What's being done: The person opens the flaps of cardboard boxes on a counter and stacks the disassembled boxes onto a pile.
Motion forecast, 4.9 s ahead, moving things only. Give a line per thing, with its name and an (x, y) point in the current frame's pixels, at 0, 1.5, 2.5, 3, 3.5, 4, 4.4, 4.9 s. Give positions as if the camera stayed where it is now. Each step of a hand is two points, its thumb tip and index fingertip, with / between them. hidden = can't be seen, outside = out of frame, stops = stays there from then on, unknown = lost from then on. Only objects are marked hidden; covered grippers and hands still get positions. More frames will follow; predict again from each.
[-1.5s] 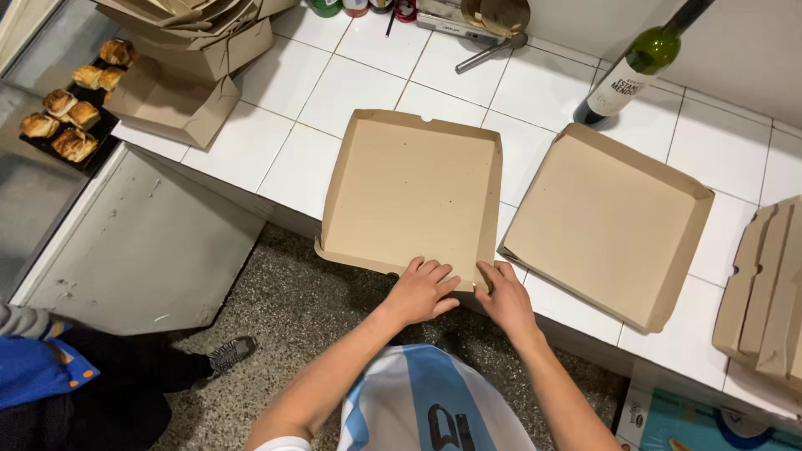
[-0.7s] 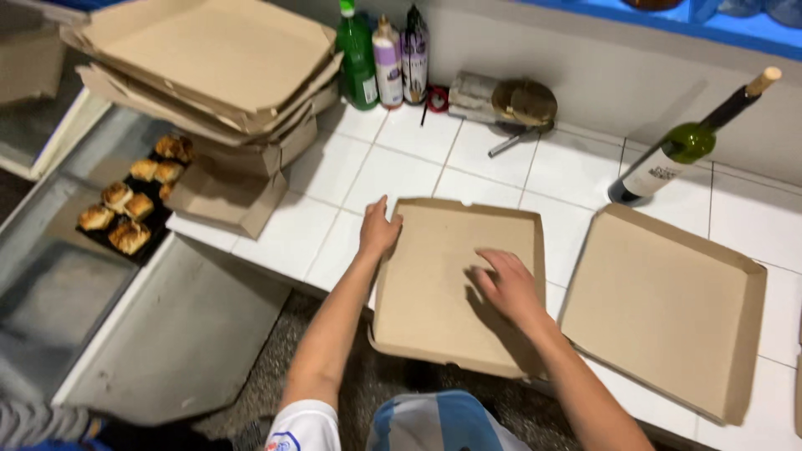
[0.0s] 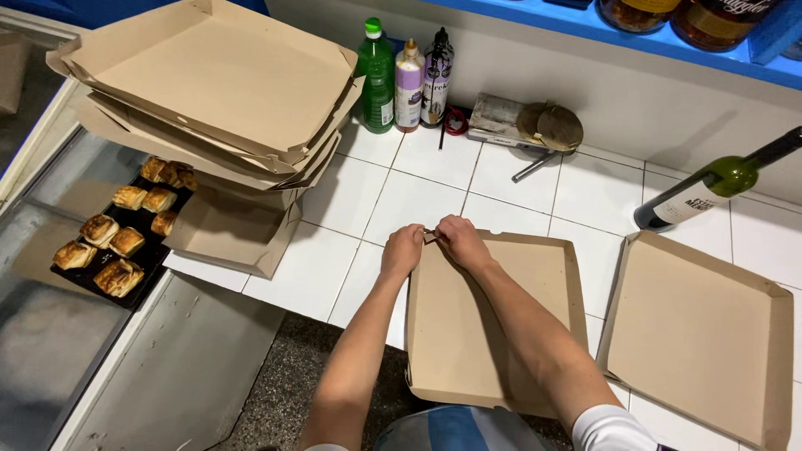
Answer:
notched brown cardboard pizza box tray: (496, 322) (493, 320) (498, 321) (496, 322) (499, 329) (501, 331) (500, 333) (505, 337)
left hand: (419, 230)/(424, 230) (436, 241)/(439, 217) (574, 258)/(563, 245) (568, 256)/(556, 242) (566, 245)/(570, 240) (561, 237)/(554, 235) (545, 238)/(537, 231) (435, 261)/(413, 239)
right hand: (438, 240)/(440, 235) (558, 251)/(574, 228) (578, 278)/(575, 269) (578, 278)/(573, 264) (574, 281)/(571, 263) (579, 273)/(581, 257) (581, 271)/(577, 252) (578, 270)/(580, 243)

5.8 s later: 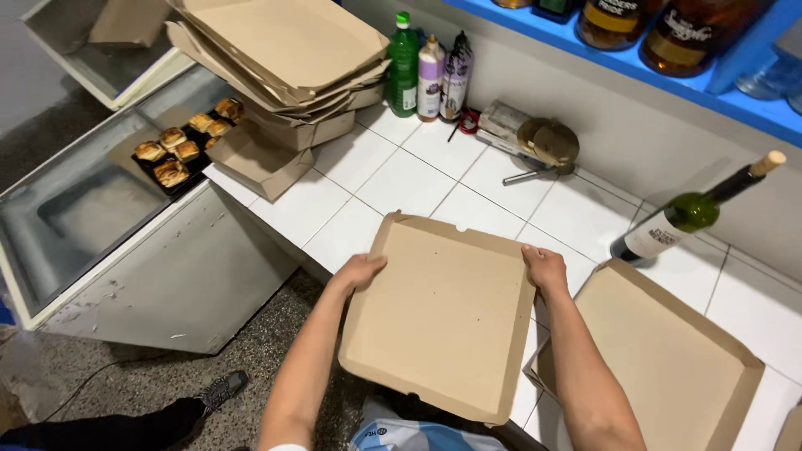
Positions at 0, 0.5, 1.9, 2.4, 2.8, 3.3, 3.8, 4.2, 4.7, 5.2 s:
notched brown cardboard pizza box tray: (439, 316) (425, 281) (428, 118) (342, 47) (341, 48) (336, 43) (361, 62) (340, 72) (344, 66) (351, 64)
left hand: (393, 258)/(380, 260) (337, 264)/(346, 265) outside outside outside (274, 113)/(265, 95) (276, 108)/(261, 99) (274, 104)/(263, 92) (274, 103)/(267, 85) (272, 71)/(274, 56)
right hand: (523, 247)/(523, 254) (490, 291)/(485, 293) (454, 156)/(442, 163) (347, 36)/(375, 12) (334, 42)/(334, 39) outside (294, 49)/(297, 44) (283, 74)/(293, 69) (273, 38)/(288, 43) (284, 42)/(289, 37)

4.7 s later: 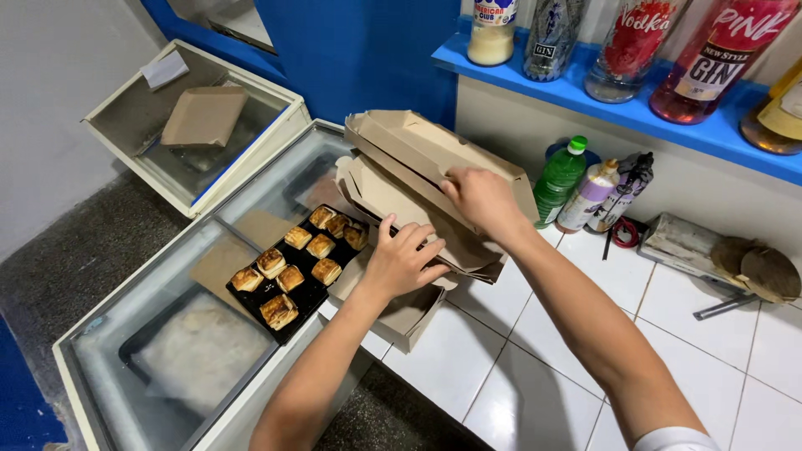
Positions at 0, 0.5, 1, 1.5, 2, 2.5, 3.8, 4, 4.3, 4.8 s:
notched brown cardboard pizza box tray: (441, 160) (446, 157) (448, 156) (443, 163) (453, 169) (660, 299) stops
left hand: (452, 265)/(441, 243) (448, 227)/(442, 203) (417, 199)/(420, 181) (435, 221)/(433, 218) (454, 212)/(443, 206) (540, 323)/(536, 310) outside outside outside outside
right hand: (442, 185)/(452, 183) (439, 178)/(441, 169) (452, 176)/(446, 159) (439, 206)/(440, 204) (453, 205)/(458, 185) (560, 341)/(562, 344) outside outside outside outside

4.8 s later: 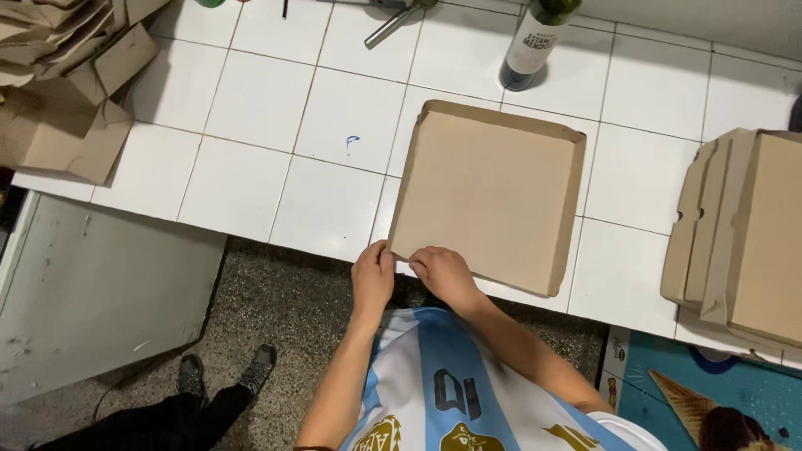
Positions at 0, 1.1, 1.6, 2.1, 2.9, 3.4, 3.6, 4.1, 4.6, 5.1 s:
plain brown cardboard pizza box tray: (489, 197) (401, 202) (407, 204) (416, 211) (400, 209) (410, 189) (408, 182) (434, 159) (448, 160) (445, 159)
left hand: (387, 250)/(388, 243) (348, 228)/(348, 231) (353, 222)/(351, 226) (353, 221)/(359, 224) (349, 224)/(344, 225) (358, 224)/(353, 219) (360, 185)/(352, 159) (359, 173)/(366, 170) (376, 196)/(374, 196) (378, 199)/(375, 197)
right hand: (413, 265)/(412, 264) (373, 240)/(370, 236) (373, 243)/(373, 239) (377, 240)/(382, 242) (372, 237)/(370, 226) (380, 273)/(377, 268) (402, 286)/(399, 277) (430, 267)/(461, 273) (386, 197)/(390, 200) (392, 196)/(392, 201)

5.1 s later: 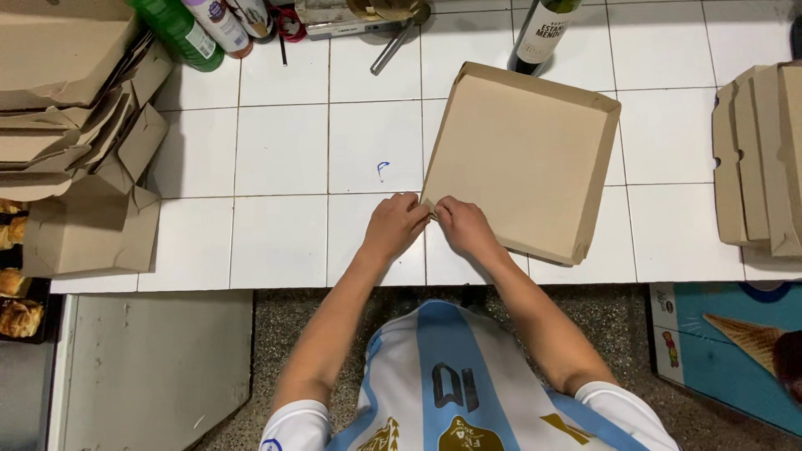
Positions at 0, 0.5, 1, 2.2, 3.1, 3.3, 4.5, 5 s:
plain brown cardboard pizza box tray: (521, 163) (520, 163) (509, 160) (473, 165) (469, 169) (467, 165) (471, 163) (462, 172)
left hand: (424, 217)/(421, 215) (419, 211)/(418, 214) (432, 236)/(423, 229) (392, 243)/(404, 232) (388, 240)/(388, 239) (394, 245)/(391, 237) (383, 259)/(389, 246) (377, 222)/(386, 216)
right hand: (439, 210)/(438, 215) (443, 208)/(443, 215) (441, 249)/(446, 248) (456, 256)/(452, 232) (415, 240)/(416, 238) (415, 241)/(417, 239) (411, 248)/(419, 248) (473, 280)/(471, 274)

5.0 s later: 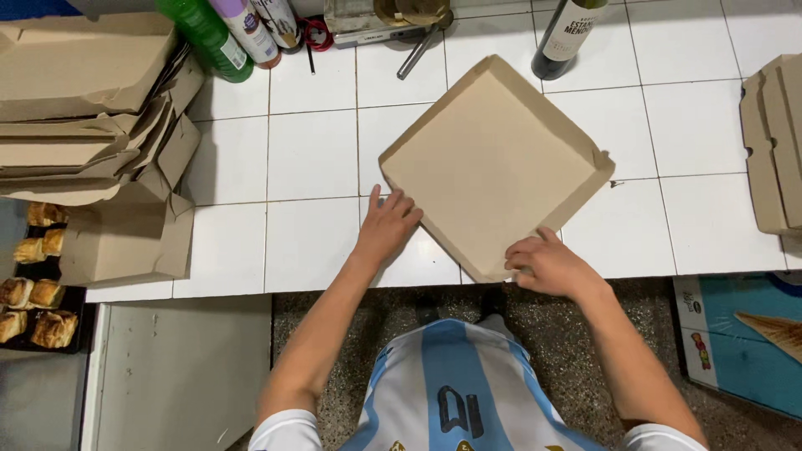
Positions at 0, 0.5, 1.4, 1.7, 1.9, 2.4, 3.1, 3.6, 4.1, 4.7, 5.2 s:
plain brown cardboard pizza box tray: (495, 169) (496, 164) (499, 162) (501, 165) (499, 164) (498, 164) (488, 169) (497, 171) (503, 177) (498, 175) (348, 174)
left hand: (409, 223)/(418, 216) (407, 227)/(408, 210) (417, 237)/(414, 235) (419, 237)/(415, 234) (421, 237)/(414, 239) (416, 232)/(418, 237) (423, 227)/(415, 226) (425, 233)/(413, 205) (438, 216)/(398, 189) (404, 223)/(397, 214) (276, 283)/(200, 246)
right hand: (511, 277)/(508, 271) (484, 246)/(479, 238) (434, 231)/(438, 236) (430, 226)/(439, 233) (432, 228)/(438, 236) (434, 226)/(439, 235) (444, 268)/(444, 259) (518, 238)/(554, 202) (554, 215)/(603, 177) (593, 177)/(584, 168) (488, 152)/(478, 104)

